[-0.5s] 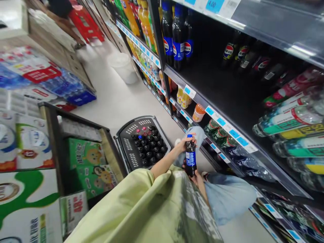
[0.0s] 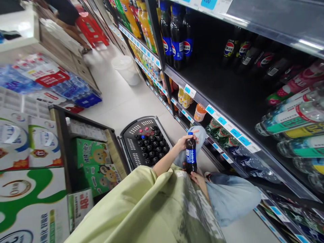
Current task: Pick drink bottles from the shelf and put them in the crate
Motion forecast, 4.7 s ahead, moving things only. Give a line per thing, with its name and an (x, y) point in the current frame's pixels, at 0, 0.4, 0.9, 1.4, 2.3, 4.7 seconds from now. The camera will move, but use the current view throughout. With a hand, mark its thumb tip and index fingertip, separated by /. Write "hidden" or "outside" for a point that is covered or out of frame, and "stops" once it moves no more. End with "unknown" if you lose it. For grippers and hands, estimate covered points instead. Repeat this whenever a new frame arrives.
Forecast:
Pepsi bottle with blue cap and label: (191, 154) (191, 154) (191, 154) (192, 154) (192, 153) (211, 95)
left hand: (193, 136)/(197, 132) (194, 137)/(198, 131) (194, 137)/(198, 131) (194, 137)/(199, 131) (197, 137)/(200, 133) (182, 135)/(181, 134)

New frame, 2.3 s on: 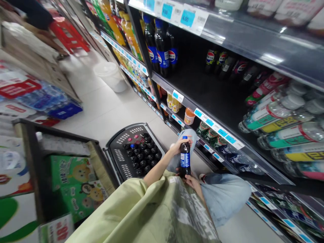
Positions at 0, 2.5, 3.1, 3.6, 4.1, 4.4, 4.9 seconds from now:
Pepsi bottle with blue cap and label: (185, 157) (197, 100) stops
left hand: (189, 141)/(192, 137) (174, 140)/(173, 140) stops
right hand: (185, 176)/(178, 173) (195, 98)/(190, 105) (203, 91)/(188, 104) stops

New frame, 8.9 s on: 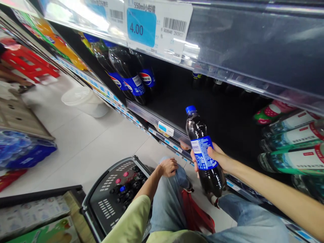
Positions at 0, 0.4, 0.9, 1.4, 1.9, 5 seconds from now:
Pepsi bottle with blue cap and label: (204, 153) (203, 152) (201, 152) (201, 151) (199, 151) (196, 186)
right hand: (208, 149)/(192, 151) (205, 135)/(190, 151) (204, 139)/(189, 146) (205, 139)/(190, 148) (203, 138)/(187, 146) (194, 185)/(181, 153)

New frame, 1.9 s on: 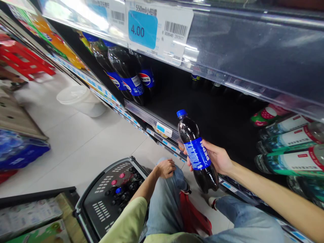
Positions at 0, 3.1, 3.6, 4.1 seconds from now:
Pepsi bottle with blue cap and label: (197, 153) (193, 188) (208, 240) outside
right hand: (201, 139)/(185, 147) (192, 186)/(179, 154) outside/(198, 192) outside/(186, 221)

